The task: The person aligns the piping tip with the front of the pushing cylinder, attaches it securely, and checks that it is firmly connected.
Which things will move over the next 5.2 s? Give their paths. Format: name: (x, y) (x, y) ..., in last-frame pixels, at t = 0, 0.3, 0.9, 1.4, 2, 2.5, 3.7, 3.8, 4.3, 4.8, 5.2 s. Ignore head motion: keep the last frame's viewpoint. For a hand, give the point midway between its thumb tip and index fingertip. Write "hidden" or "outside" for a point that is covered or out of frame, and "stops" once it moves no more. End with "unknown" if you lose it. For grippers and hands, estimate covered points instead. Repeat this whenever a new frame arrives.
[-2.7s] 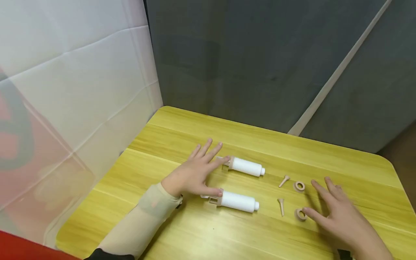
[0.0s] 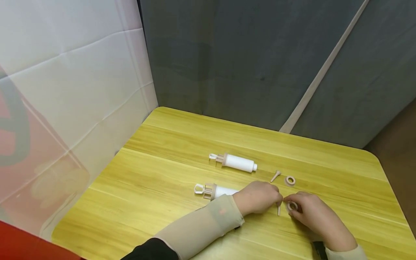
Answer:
slender beige piping tip: (279, 208) (281, 206) (277, 209) (276, 206) (280, 206) (281, 192) (283, 195) (283, 195) (286, 196) (290, 198) (293, 197)
beige screw collar ring: (292, 207) (293, 206) (293, 207) (294, 207) (292, 209) (295, 199) (289, 196) stops
left hand: (266, 204) (263, 204) (267, 207) (263, 203) (265, 201) (266, 191) (269, 193) (268, 192) (268, 193) (271, 194) (272, 192)
right hand: (274, 206) (276, 207) (276, 206) (278, 208) (280, 208) (286, 200) (282, 200) (281, 200) stops

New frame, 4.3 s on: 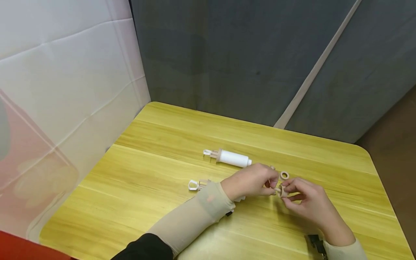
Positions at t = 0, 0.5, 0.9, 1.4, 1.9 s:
slender beige piping tip: (281, 191) (284, 193) (287, 193) stops
left hand: (263, 189) (266, 190) (267, 188) (268, 191) (272, 191)

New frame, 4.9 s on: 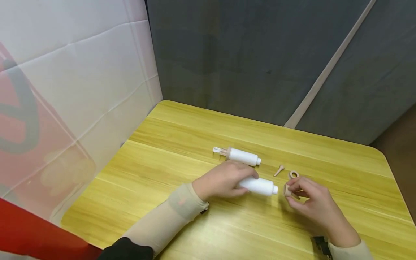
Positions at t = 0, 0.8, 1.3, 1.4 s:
right hand: (279, 195) (272, 198) stops

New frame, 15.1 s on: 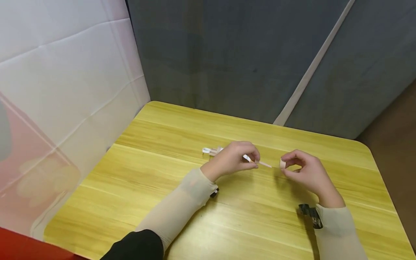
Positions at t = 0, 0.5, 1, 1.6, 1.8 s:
slender beige piping tip: hidden (265, 166) (267, 167) (268, 171) (270, 173)
beige screw collar ring: hidden (278, 169) (276, 170) (272, 172) (271, 173)

